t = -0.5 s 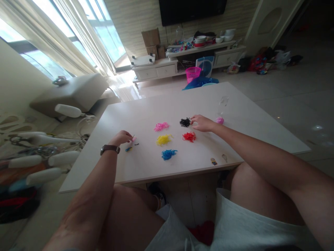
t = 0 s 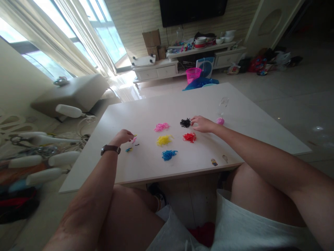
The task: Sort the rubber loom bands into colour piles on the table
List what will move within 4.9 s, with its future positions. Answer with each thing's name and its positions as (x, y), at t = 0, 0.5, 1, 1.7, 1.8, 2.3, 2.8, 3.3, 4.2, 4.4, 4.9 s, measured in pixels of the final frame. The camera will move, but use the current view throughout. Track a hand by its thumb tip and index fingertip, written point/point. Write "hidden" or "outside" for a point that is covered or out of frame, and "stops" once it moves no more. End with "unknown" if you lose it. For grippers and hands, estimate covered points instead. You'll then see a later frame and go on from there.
black loom band: (132, 138) (162, 135) (170, 135) (170, 133) (171, 135) (188, 121) hidden hidden hidden hidden hidden
black loom band: (137, 145) hidden hidden hidden hidden hidden hidden (137, 144) (140, 139) (141, 138) (148, 134)
yellow loom band: (135, 136) (164, 137) (169, 135) (168, 133) (166, 133) (161, 139) hidden hidden hidden hidden hidden
left hand: (137, 138)/(134, 139) (161, 135)/(162, 137) (168, 134)/(168, 136) (166, 133)/(167, 135) (166, 133)/(166, 135) (160, 139)/(161, 139) (154, 135)/(156, 136) (137, 146)/(137, 143) (137, 141)/(140, 140) (138, 140)/(141, 140) (149, 135)/(149, 133)
right hand: (194, 127)/(191, 128) (182, 135)/(179, 134) (178, 142)/(171, 140) (179, 140)/(171, 138) (179, 139)/(172, 137) (191, 124)/(188, 122) (192, 127)/(187, 122) (192, 127)/(188, 125) (192, 128)/(189, 128) stops

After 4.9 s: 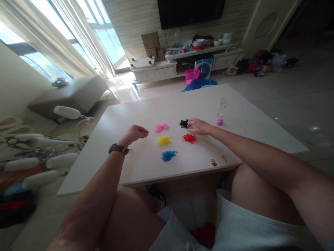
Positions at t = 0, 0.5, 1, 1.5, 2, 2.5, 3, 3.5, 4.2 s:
black loom band: (148, 135) (162, 134) (168, 137) (169, 135) (178, 123) hidden hidden hidden hidden
pink loom band: (147, 135) (162, 134) (167, 136) (167, 134) (160, 129) (157, 129) hidden hidden hidden
left hand: (149, 136)/(148, 134) (165, 135)/(162, 134) (170, 136)/(167, 135) (170, 136)/(167, 135) (163, 130)/(159, 129) (161, 130)/(160, 128) (145, 130)/(145, 129) (135, 141)/(132, 141) (142, 140)/(139, 139)
right hand: (191, 130)/(188, 129) (179, 139)/(173, 137) (177, 147)/(166, 141) (177, 144)/(167, 139) (183, 132)/(178, 127) (190, 129)/(186, 123) (190, 129)/(187, 123) (191, 129)/(187, 124) (190, 131)/(187, 126)

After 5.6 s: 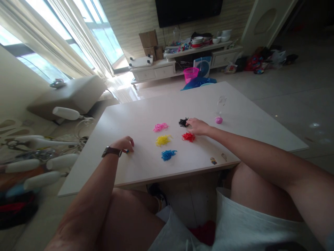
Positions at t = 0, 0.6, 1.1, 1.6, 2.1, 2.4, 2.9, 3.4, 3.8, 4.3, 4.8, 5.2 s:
yellow loom band: hidden (132, 146) (136, 144) (137, 142) (138, 142) (139, 141) (143, 140) (155, 137) (155, 137) (157, 137) (165, 138) (168, 140)
left hand: (133, 152)/(133, 147) (133, 144)/(135, 141) (137, 142)/(137, 139) (141, 143)/(138, 139) (142, 143)/(139, 139) (141, 142)/(140, 138) (145, 141)/(144, 138) (158, 137)/(156, 136) (157, 136)/(156, 135) (156, 140)/(158, 135) (166, 142)/(165, 137) (170, 143)/(169, 137)
right hand: (190, 130)/(186, 127) (190, 131)/(187, 129) (189, 132)/(187, 129) (189, 132)/(187, 130) (189, 132)/(187, 130) (189, 132)/(187, 130) (189, 133)/(186, 131) (188, 133)/(186, 132) (189, 133)/(187, 132) (189, 132)/(186, 131) (177, 141)/(171, 138) (177, 147)/(167, 145)

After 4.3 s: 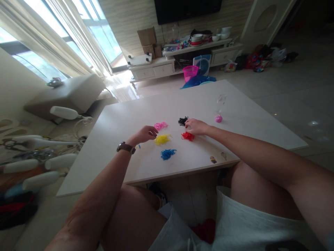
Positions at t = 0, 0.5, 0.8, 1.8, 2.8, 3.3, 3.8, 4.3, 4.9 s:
yellow loom band: (157, 137) (165, 137) (168, 139) (169, 139) (162, 136) hidden hidden hidden hidden
left hand: (156, 139)/(158, 135) (165, 141)/(165, 136) (170, 142)/(169, 136) (170, 143)/(169, 137) (162, 138)/(163, 137) (141, 143)/(137, 142) (139, 149)/(139, 145) (137, 147)/(138, 144) (154, 140)/(152, 136)
right hand: (188, 131)/(186, 130) (177, 140)/(170, 137) (176, 147)/(167, 144) (175, 144)/(169, 144) (189, 125)/(185, 119) (189, 125)/(186, 120) stops

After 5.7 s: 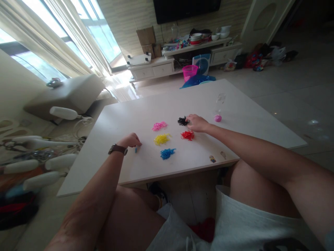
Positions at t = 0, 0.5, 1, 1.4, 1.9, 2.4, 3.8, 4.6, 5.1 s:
clear plastic bottle: (220, 102) (220, 102) (220, 102) (220, 102) (220, 102) (222, 104) (181, 146) stops
blue loom band: (136, 150) (136, 150) (138, 148) (163, 147) (165, 146) hidden hidden hidden hidden
blue loom band: (140, 145) (140, 146) (139, 148) (163, 147) (165, 146) hidden hidden hidden hidden
left hand: (142, 147)/(139, 145) (135, 151)/(132, 149) (139, 149)/(139, 148) (160, 149)/(162, 149) (165, 148)/(166, 149) (166, 148)/(169, 150) (189, 149)/(184, 141) (187, 149)/(182, 144) (187, 147)/(183, 144)
right hand: (189, 126)/(186, 123) (189, 126)/(186, 124) (188, 126)/(185, 124) (186, 128)/(182, 126) (187, 124)/(184, 122) (222, 103)/(221, 101) (188, 130)/(187, 131) (185, 130)/(183, 131) (184, 124)/(184, 122)

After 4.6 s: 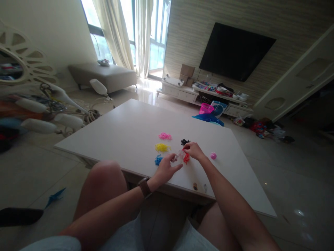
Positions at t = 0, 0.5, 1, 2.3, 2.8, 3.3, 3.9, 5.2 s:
clear plastic bottle: (178, 158) (178, 159) (179, 159) (179, 159) (180, 159) (179, 159) (179, 158) (171, 151)
left hand: (182, 165)/(179, 160) (181, 164)/(179, 161) (182, 163)/(180, 160) (182, 164)/(180, 159) (183, 163)/(182, 157) (182, 162)/(182, 157) (183, 162)/(182, 158) (178, 152)/(174, 150)
right hand: (185, 151)/(183, 151) (188, 146)/(188, 144) (184, 149)/(184, 147) (184, 154)/(185, 154) (184, 154)/(184, 155) (187, 152)/(185, 151) (185, 152)/(184, 151) (180, 157)/(176, 153)

